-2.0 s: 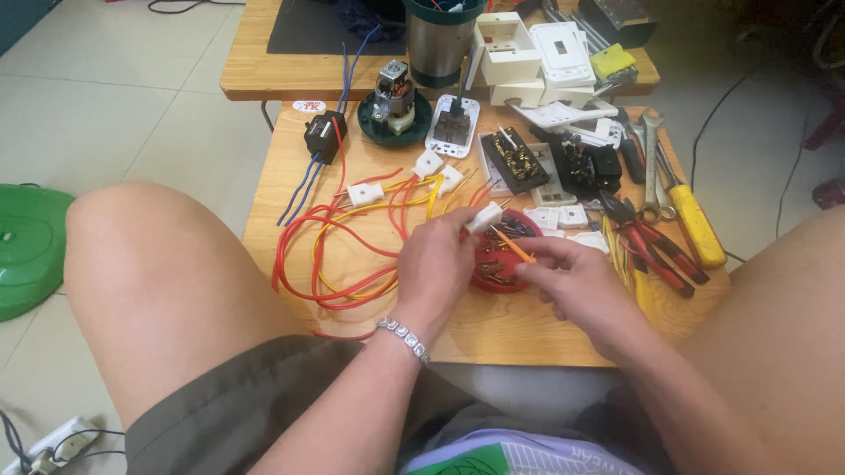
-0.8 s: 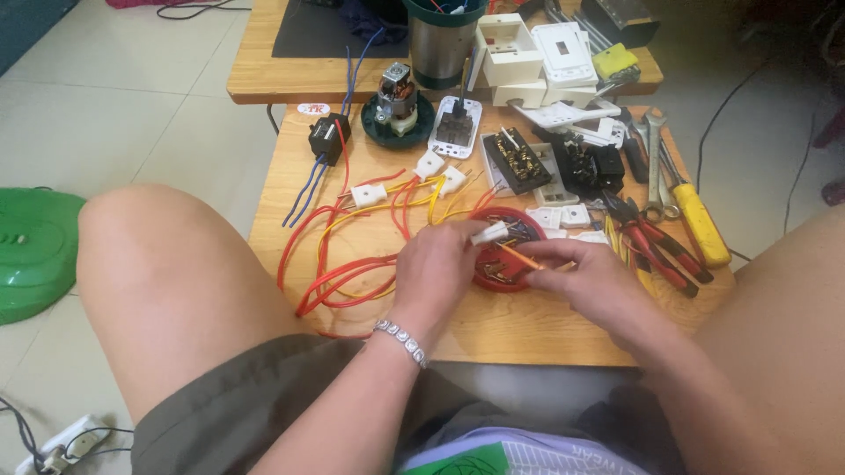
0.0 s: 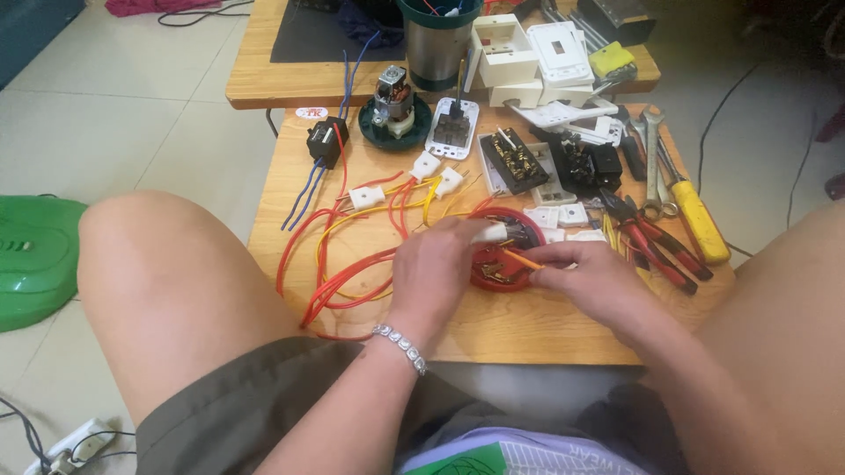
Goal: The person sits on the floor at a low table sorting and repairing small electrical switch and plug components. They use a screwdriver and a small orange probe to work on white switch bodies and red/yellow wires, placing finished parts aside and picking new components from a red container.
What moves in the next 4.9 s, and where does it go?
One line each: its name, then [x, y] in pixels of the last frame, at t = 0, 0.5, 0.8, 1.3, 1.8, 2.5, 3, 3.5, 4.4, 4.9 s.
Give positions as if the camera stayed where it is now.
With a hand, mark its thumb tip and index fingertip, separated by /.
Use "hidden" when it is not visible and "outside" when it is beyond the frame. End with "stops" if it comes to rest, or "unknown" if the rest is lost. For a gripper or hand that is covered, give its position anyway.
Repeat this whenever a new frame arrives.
white two-pin plug with red cord: [491, 234] [479, 232] [471, 224] [473, 225] [472, 225] [473, 226] [477, 230] [478, 235] [487, 236] [486, 241]
small orange tester screwdriver: [527, 263] [519, 258] [510, 252] [510, 251] [524, 268] [508, 260] [512, 262] [511, 264] [516, 267] [522, 269]
left hand: [469, 244]/[493, 227] [467, 248]/[474, 231] [466, 245]/[465, 226] [472, 245]/[468, 225] [473, 245]/[465, 225] [468, 244]/[468, 227] [470, 246]/[469, 229] [470, 252]/[472, 238] [478, 250]/[488, 238] [473, 263]/[483, 248]
right hand: [531, 284]/[526, 262] [529, 274]/[524, 259] [526, 264]/[515, 253] [525, 257]/[513, 253] [533, 253]/[515, 248] [516, 265]/[503, 249] [521, 263]/[507, 260] [525, 279]/[509, 256] [522, 285]/[514, 261] [530, 291]/[518, 264]

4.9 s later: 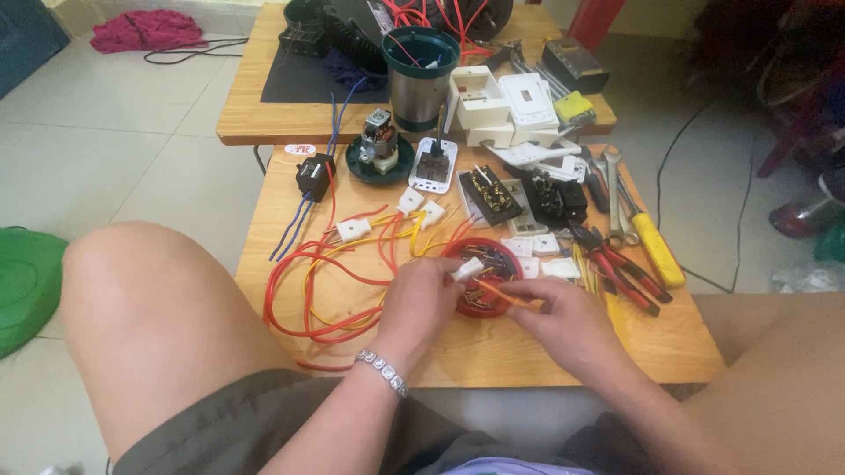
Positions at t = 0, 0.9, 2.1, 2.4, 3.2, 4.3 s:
white two-pin plug with red cord: [469, 269] [451, 257] [446, 267] [446, 268] [469, 261] [456, 257]
small orange tester screwdriver: [503, 296] [490, 291] [500, 286] [497, 282] [497, 247] [498, 270]
left hand: [457, 291]/[466, 276] [442, 279]/[447, 255] [436, 284]/[438, 257] [434, 275]/[437, 261] [477, 282]/[471, 254] [431, 249]/[443, 253]
right hand: [510, 317]/[499, 291] [495, 307]/[486, 288] [508, 299]/[500, 283] [511, 298]/[503, 283] [476, 250]/[477, 266] [502, 284]/[490, 266]

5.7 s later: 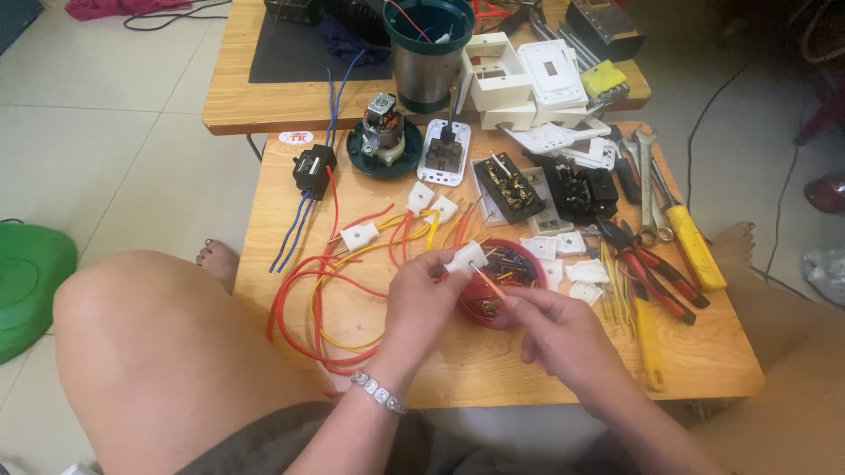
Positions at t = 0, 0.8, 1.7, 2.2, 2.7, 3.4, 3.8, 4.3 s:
white two-pin plug with red cord: [466, 259] [467, 260] [468, 264] [471, 268] [473, 270] stops
small orange tester screwdriver: [499, 292] [519, 322] [502, 306] [505, 311] stops
right hand: [515, 305]/[497, 298] [521, 304]/[495, 301] [507, 330]/[496, 302] [504, 334]/[497, 296] [506, 331]/[492, 316] [510, 326]/[499, 309] [517, 330]/[501, 305] [521, 328]/[500, 319]

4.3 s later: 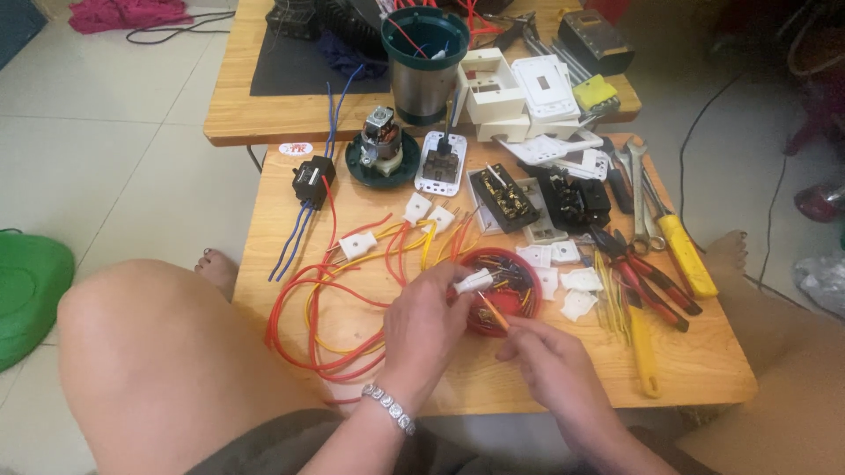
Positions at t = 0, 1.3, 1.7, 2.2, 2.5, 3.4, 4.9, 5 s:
white two-pin plug with red cord: [475, 281] [485, 270] [468, 264] [479, 269] [484, 269] [468, 252] [458, 262] [458, 263]
small orange tester screwdriver: [502, 321] [512, 309] [510, 298] [516, 263] [525, 261] [519, 262] [495, 295] [495, 296]
left hand: [466, 301]/[464, 278] [462, 294]/[478, 254] [462, 292]/[457, 253] [468, 298]/[473, 263] [490, 298]/[472, 248] [469, 262]/[469, 240] [457, 276]/[450, 263] [457, 277]/[452, 263]
right hand: [520, 336]/[499, 327] [522, 327]/[507, 309] [523, 318]/[507, 303] [505, 269]/[491, 273] [494, 276]/[497, 271] [503, 277]/[498, 258] [505, 312]/[496, 294] [506, 311]/[495, 294]

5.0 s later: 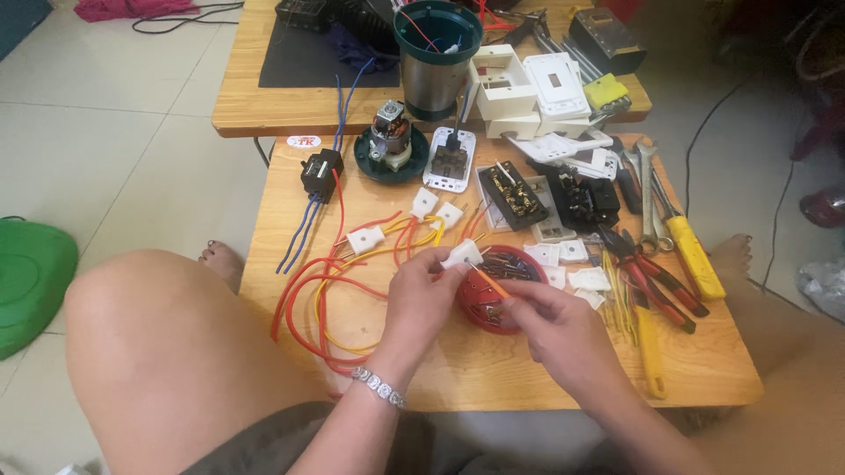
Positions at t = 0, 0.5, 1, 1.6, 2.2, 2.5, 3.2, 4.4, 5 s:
white two-pin plug with red cord: [462, 256] [469, 261] [473, 262] stops
small orange tester screwdriver: [499, 289] [506, 298] [516, 317] [506, 303] [502, 300] [505, 300] [508, 306] [505, 302] [509, 308]
right hand: [510, 304]/[499, 288] [518, 304]/[503, 296] [526, 305]/[502, 298] [512, 322]/[503, 300] [515, 318]/[502, 301] [512, 317]/[502, 305] [512, 324]/[501, 296] [518, 311]/[500, 315] [509, 328]/[503, 301]

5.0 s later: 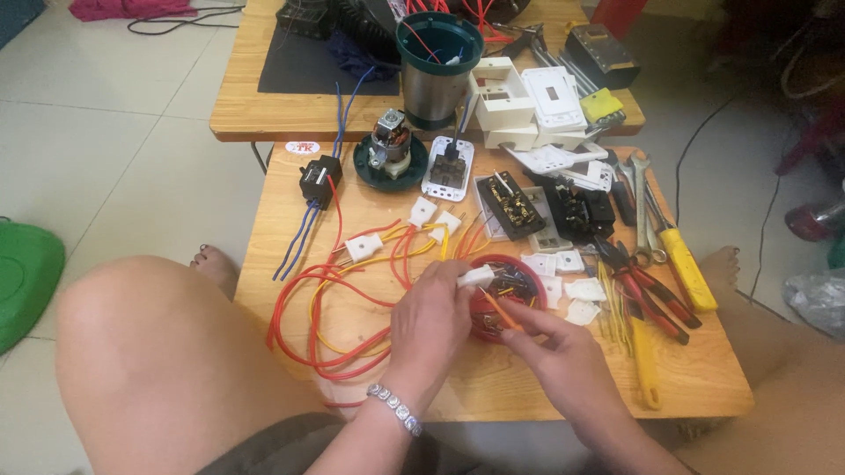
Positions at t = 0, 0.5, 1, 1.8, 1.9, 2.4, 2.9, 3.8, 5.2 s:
left hand: [464, 291]/[464, 272] [464, 292]/[463, 273] [472, 291]/[467, 271] [469, 288]/[460, 270] [474, 290]/[466, 272] stops
right hand: [508, 339]/[502, 312] [519, 326]/[511, 308] [512, 331]/[508, 305] [515, 333]/[504, 301] [516, 333]/[506, 301] [528, 336]/[516, 312] [518, 331]/[511, 314] [514, 347]/[501, 311] [508, 342]/[501, 315]

